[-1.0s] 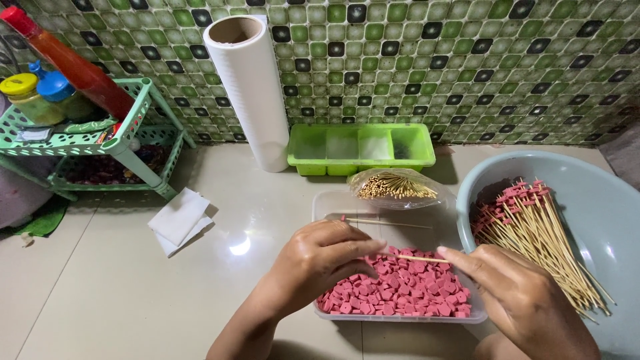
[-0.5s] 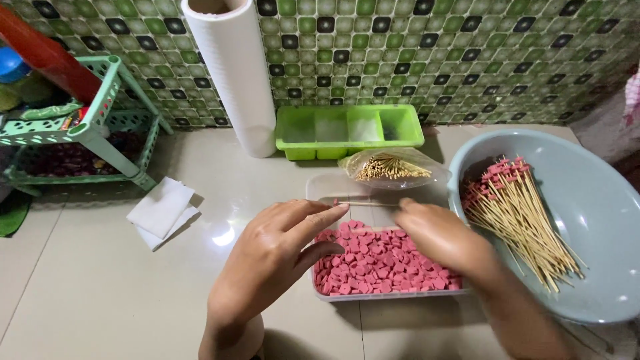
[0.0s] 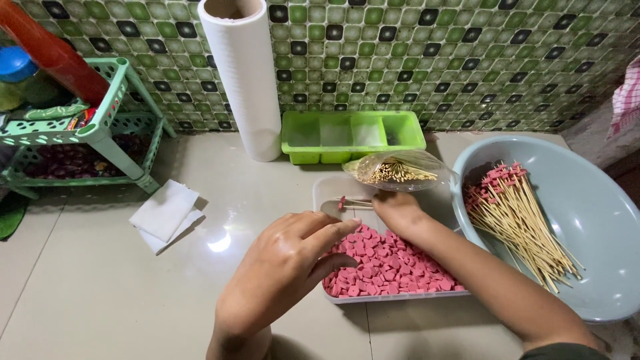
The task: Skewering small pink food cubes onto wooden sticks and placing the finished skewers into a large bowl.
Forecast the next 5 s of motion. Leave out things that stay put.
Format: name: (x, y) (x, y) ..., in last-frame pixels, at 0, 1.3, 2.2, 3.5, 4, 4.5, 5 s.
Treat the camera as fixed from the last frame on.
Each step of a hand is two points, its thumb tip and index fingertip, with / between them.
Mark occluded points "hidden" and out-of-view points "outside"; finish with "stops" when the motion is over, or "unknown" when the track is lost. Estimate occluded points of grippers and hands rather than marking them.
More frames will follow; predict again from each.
wooden skewer: hidden (484, 245) (479, 246) (442, 225) (446, 223) (447, 226) (478, 217)
small pink food cube: hidden hidden hidden (380, 211) (386, 212) (387, 222) hidden
left hand: (349, 261)/(352, 223) (374, 241)/(382, 212) (350, 259)/(350, 259) (377, 217)/(389, 197) (380, 225)/(394, 203) (382, 230)/(394, 212) (372, 240)/(379, 224)
right hand: (373, 205)/(384, 218) (592, 262)/(591, 262) (524, 274)/(491, 241) (484, 252)/(452, 219) (489, 252)/(457, 218) (487, 254)/(458, 221) (519, 247)/(488, 210)

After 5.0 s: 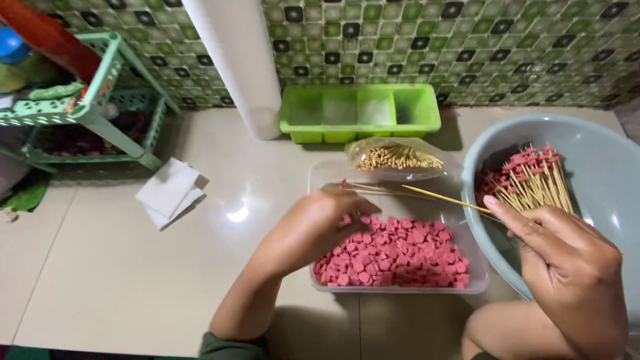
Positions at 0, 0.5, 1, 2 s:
wooden skewer: (478, 208) (480, 230) (468, 235) (435, 223)
small pink food cube: hidden hidden (380, 227) (358, 217)
left hand: (363, 227)/(371, 211) (354, 227)/(360, 229) (373, 235)/(390, 216) (358, 222)/(368, 205)
right hand: (522, 242)/(489, 202) (531, 260)/(493, 224) (523, 267)/(484, 225) (482, 250)/(449, 218)

